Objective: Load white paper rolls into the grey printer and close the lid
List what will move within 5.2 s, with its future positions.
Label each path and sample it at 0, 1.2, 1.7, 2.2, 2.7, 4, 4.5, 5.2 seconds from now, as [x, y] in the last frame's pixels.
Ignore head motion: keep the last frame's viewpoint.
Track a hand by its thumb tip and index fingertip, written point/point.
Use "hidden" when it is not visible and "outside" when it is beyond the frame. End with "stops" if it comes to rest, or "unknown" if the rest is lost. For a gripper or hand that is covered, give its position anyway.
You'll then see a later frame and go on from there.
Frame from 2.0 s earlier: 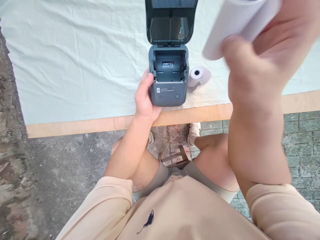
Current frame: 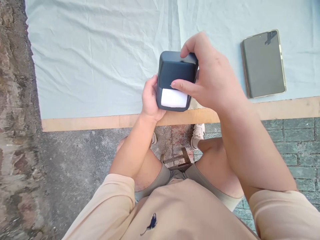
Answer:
grey printer with hinged lid: [177, 80] [177, 75] [177, 73] [179, 72] [178, 73] stops
white paper roll with wide black core: [174, 97] [267, 25] [245, 46] [242, 59] stops
white paper roll with narrow core: [201, 76] [201, 76] [201, 76] [214, 85] [245, 63] [224, 52] [232, 31] [230, 46]
left hand: [152, 70]/[173, 74] [158, 72]/[172, 73] [158, 69]/[173, 72] [160, 69]/[176, 67] [161, 68]/[177, 66] [163, 70]/[172, 76] [163, 69]/[174, 73] [163, 69]/[178, 67]
right hand: [180, 85]/[182, 60] [269, 32]/[251, 9] [237, 60]/[246, 33] [213, 91]/[215, 78] [240, 64]/[253, 37] [218, 58]/[223, 33] [243, 31]/[228, 23] [214, 66]/[232, 25]

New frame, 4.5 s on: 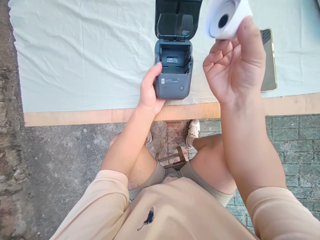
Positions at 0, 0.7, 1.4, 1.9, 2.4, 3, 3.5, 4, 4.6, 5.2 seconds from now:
grey printer with hinged lid: [174, 67] [173, 67] [173, 68] [174, 68] [174, 69] [173, 73] [174, 71] [174, 71] [177, 73] [179, 75]
white paper roll with narrow core: [227, 18] [225, 29] [236, 26] [227, 35] [208, 43] [188, 50] [178, 47] [179, 51] [182, 64] [187, 70]
left hand: [158, 60]/[169, 65] [158, 60]/[173, 59] [159, 62]/[172, 62] [160, 62]/[172, 65] [160, 62]/[169, 67] [163, 63]/[171, 66] [166, 64]/[173, 64] [167, 65]/[174, 64] [165, 66]/[172, 69] [170, 70]/[174, 71]
right hand: [238, 21]/[223, 15] [209, 55]/[227, 15] [252, 18]/[225, 16] [223, 49]/[256, 4] unknown

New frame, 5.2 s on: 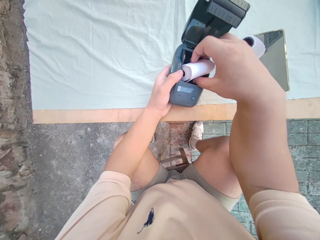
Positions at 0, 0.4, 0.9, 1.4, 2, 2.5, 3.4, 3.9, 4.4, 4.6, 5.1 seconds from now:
white paper roll with wide black core: [254, 46] [254, 46] [254, 46] [254, 46] [254, 46] [254, 46] [254, 46] [254, 46] [254, 46] [254, 46] [247, 46]
white paper roll with narrow core: [197, 69] [205, 54] [187, 66] [182, 70] [192, 90] [181, 90] [194, 75] [196, 74] [212, 76] [217, 77] [219, 79]
left hand: [179, 69]/[184, 71] [177, 66]/[182, 70] [177, 67]/[181, 71] [177, 75]/[180, 68] [192, 91]/[187, 63] [171, 65]/[185, 70] [175, 69]/[185, 68] [177, 72]/[186, 66] [165, 64]/[179, 70] [167, 63]/[181, 67] [168, 64]/[179, 67]
right hand: [201, 77]/[193, 66] [204, 67]/[197, 53] [193, 67]/[190, 69] [186, 75]/[185, 80] [196, 67]/[197, 50] [182, 77]/[187, 56] [200, 66]/[193, 63] [207, 75]/[193, 61] unknown

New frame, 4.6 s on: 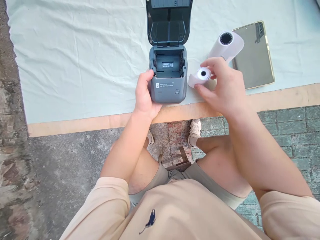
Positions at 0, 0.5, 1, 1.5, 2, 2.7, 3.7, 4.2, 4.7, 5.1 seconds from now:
grey printer with hinged lid: [168, 71] [169, 71] [172, 74] [171, 74] [174, 74] [170, 77] [173, 76] [170, 73] stops
white paper roll with wide black core: [224, 47] [225, 43] [178, 60] [170, 73] [174, 80] [169, 97] [198, 38] [235, 34] [216, 49] [220, 50]
left hand: [149, 67]/[163, 70] [150, 68]/[162, 70] [158, 72]/[164, 67] [153, 69]/[163, 70] [171, 87]/[166, 66] [148, 69]/[164, 76] [155, 73]/[168, 74] [151, 68]/[166, 66] [152, 69]/[167, 67] [153, 69]/[168, 69]
right hand: [199, 86]/[200, 68] [218, 51]/[227, 31] [185, 68]/[175, 51] [176, 79]/[170, 78] unknown

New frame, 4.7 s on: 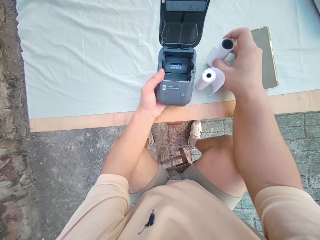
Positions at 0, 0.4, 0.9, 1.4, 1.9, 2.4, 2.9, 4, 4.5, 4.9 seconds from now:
grey printer with hinged lid: [177, 73] [177, 72] [177, 73] [178, 75] [178, 75] [179, 76] [178, 75] [177, 78] [178, 75] [184, 79]
white paper roll with narrow core: [207, 79] [208, 78] [228, 45] [180, 70] [185, 63] [183, 70] [177, 75] [175, 95] [175, 91] [186, 81]
left hand: [158, 69]/[173, 68] [159, 69]/[174, 69] [161, 69]/[175, 70] [167, 75]/[173, 73] [166, 74]/[174, 73] [169, 74]/[175, 74] [163, 70]/[173, 72] [164, 68]/[175, 72] [155, 68]/[170, 71] [172, 76]/[179, 73]
right hand: [219, 65]/[221, 42] [200, 83]/[209, 70] [225, 49]/[229, 18] [182, 70]/[179, 71] [189, 58]/[189, 71] [187, 71]/[185, 75] [177, 84]/[178, 87] [171, 86]/[184, 50] [187, 76]/[189, 51] [190, 78]/[185, 70]

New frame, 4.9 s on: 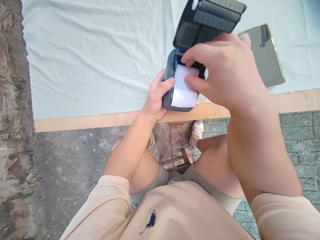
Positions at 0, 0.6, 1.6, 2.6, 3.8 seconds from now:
grey printer with hinged lid: [184, 79] [170, 71] [172, 70] [174, 70] [181, 75]
white paper roll with wide black core: [229, 49] [229, 49] [229, 49] [248, 22] [182, 80]
white paper roll with narrow core: [186, 80] [222, 39] [207, 79] stops
left hand: [171, 75]/[179, 72] [153, 65]/[167, 65] [156, 65]/[170, 65] [158, 65]/[170, 68] [173, 82]/[173, 68]
right hand: [190, 77]/[185, 69] [217, 56]/[210, 44] [225, 59]/[250, 28] [263, 10]/outside [221, 12]/outside

